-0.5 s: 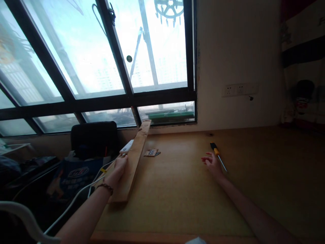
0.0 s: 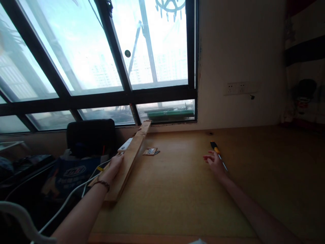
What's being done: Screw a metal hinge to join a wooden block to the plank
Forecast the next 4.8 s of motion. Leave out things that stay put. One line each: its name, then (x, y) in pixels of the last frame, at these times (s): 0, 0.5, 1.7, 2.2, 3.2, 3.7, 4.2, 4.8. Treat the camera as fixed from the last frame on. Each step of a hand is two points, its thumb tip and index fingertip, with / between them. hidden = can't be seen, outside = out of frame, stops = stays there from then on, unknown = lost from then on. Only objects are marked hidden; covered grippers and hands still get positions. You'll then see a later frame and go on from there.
yellow and black screwdriver: (217, 150) (217, 150) (172, 153) (161, 155) stops
right hand: (208, 159)/(208, 152) (217, 158)/(218, 154) (207, 156)/(209, 148) (206, 158)/(207, 151) (205, 158)/(206, 151) (199, 159)/(199, 151) (196, 165)/(193, 154) (195, 164)/(193, 155)

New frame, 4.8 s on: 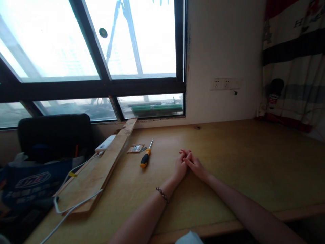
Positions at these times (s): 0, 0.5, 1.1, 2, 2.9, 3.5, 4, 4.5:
yellow and black screwdriver: (148, 153) (148, 153) (148, 152) (187, 155) (182, 152) (191, 149) (187, 149) (206, 136)
left hand: (190, 154)/(192, 152) (175, 152)/(176, 148) (149, 156)/(145, 156) (190, 167)/(190, 165) (190, 168)/(187, 165) (190, 164)/(190, 166) (188, 163)/(192, 168) (190, 172)/(186, 178)
right hand: (184, 158)/(182, 149) (187, 156)/(186, 146) (187, 155)/(186, 148) (187, 154)/(183, 159) (186, 159)/(179, 156) (188, 154)/(187, 153) (188, 154)/(186, 153) (207, 143)/(209, 139)

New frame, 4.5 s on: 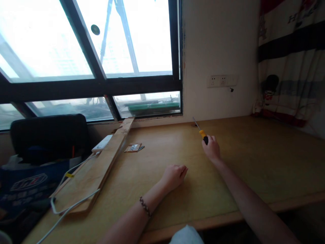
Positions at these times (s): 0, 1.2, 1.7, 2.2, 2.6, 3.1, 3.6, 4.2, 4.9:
yellow and black screwdriver: (203, 134) (221, 142) (222, 143) (224, 145) stops
left hand: (187, 169)/(184, 175) (186, 168)/(183, 174) (186, 168)/(183, 174) (185, 168)/(183, 173) (169, 157)/(168, 158) (144, 147)/(142, 146) (143, 148)/(141, 146) (143, 148)/(142, 149) (144, 149)/(143, 149)
right hand: (204, 141)/(206, 137) (222, 147)/(225, 145) (224, 147)/(225, 147) (215, 143)/(217, 139) (187, 156)/(187, 153) stops

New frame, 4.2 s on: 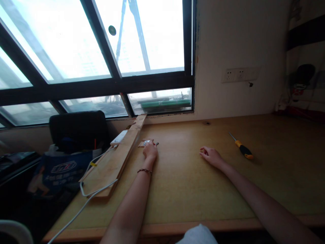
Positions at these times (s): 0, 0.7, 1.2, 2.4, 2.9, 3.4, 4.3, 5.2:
small metal screw: (157, 144) (158, 143) hidden (209, 144) hidden hidden hidden (234, 147)
small metal screw: hidden hidden hidden hidden hidden hidden (158, 145) (196, 154)
right hand: (201, 153)/(200, 151) (201, 153)/(200, 151) (201, 151)/(196, 146) (211, 146)/(208, 146) (233, 146)/(233, 147) (233, 147)/(232, 147) (227, 143)/(228, 144) (197, 154)/(195, 152)

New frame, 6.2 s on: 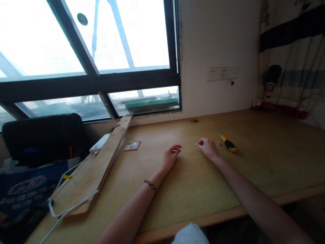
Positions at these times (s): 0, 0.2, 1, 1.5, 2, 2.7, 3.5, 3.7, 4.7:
long wooden plank: (100, 161) (100, 161) (100, 161) (100, 161) (100, 161) (100, 161) (106, 162) (117, 156) (179, 149)
small wooden block: (132, 146) (132, 146) (132, 146) (132, 146) (134, 146) (133, 156) (130, 156) stops
metal hinge: (134, 145) (134, 145) (134, 145) (134, 145) (136, 145) (135, 156) stops
small metal screw: (196, 144) hidden hidden hidden hidden (217, 145) stops
left hand: (181, 150)/(182, 148) (180, 150)/(182, 150) (179, 150)/(182, 150) (162, 146)/(162, 144) (140, 148)/(134, 147) (131, 151)/(126, 152) (100, 162)/(102, 168) (110, 160)/(113, 165) (173, 154)/(171, 148)
right hand: (199, 145)/(199, 146) (215, 142)/(214, 142) (214, 143)/(216, 143) (215, 141)/(214, 142) (204, 143)/(204, 144) (191, 145)/(193, 150) (111, 174)/(119, 171) (122, 163)/(129, 161) (183, 151)/(181, 148)

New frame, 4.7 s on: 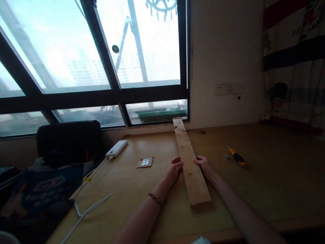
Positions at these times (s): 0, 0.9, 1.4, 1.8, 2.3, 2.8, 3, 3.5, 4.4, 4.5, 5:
small wooden block: (145, 163) (145, 163) (146, 162) (147, 162) (163, 163) stops
metal hinge: (147, 162) (147, 162) (147, 161) (148, 161) (164, 163) (163, 164) (163, 163) (164, 162) (165, 162) (165, 162) (181, 163)
left hand: (183, 163)/(181, 157) (187, 164)/(187, 159) (159, 161)/(150, 153) (153, 163)/(144, 159) (170, 167)/(161, 161) (166, 163)/(158, 163) (164, 165)/(159, 165) (163, 165)/(160, 163) (164, 164)/(162, 163) (163, 164)/(162, 162) (180, 168)/(177, 165)
right hand: (194, 161)/(191, 158) (196, 161)/(193, 160) (203, 153)/(205, 153) (203, 154)/(205, 153) (204, 154)/(205, 154) (203, 154)/(205, 154) (203, 154)/(205, 154) (203, 154)/(205, 154) (204, 154)/(205, 154) (204, 154)/(205, 154) (185, 164)/(184, 162)

